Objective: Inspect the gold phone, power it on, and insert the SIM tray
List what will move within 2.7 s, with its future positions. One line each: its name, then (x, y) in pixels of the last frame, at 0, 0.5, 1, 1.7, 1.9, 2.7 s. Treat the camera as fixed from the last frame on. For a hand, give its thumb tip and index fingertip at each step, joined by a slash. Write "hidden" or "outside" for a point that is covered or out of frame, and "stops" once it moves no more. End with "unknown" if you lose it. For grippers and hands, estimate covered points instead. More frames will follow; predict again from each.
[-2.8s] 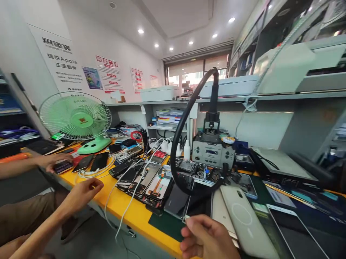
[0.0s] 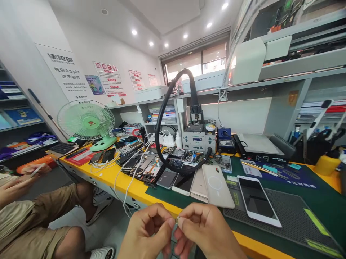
small SIM tray: (177, 219) (112, 209) (74, 217) (83, 205) (86, 198) (76, 216)
gold smartphone with dark screen: (36, 170) (36, 170) (36, 170) (47, 207) (53, 210) (38, 250)
left hand: (179, 220)/(171, 231) (113, 205)/(114, 213) (71, 213)/(74, 223) (36, 209)/(46, 206) (42, 212)/(49, 208) (28, 244)/(37, 248)
right hand: (171, 219)/(176, 225) (104, 208)/(114, 214) (67, 217)/(77, 214) (82, 202)/(83, 203) (86, 203)/(80, 201) (75, 212)/(85, 210)

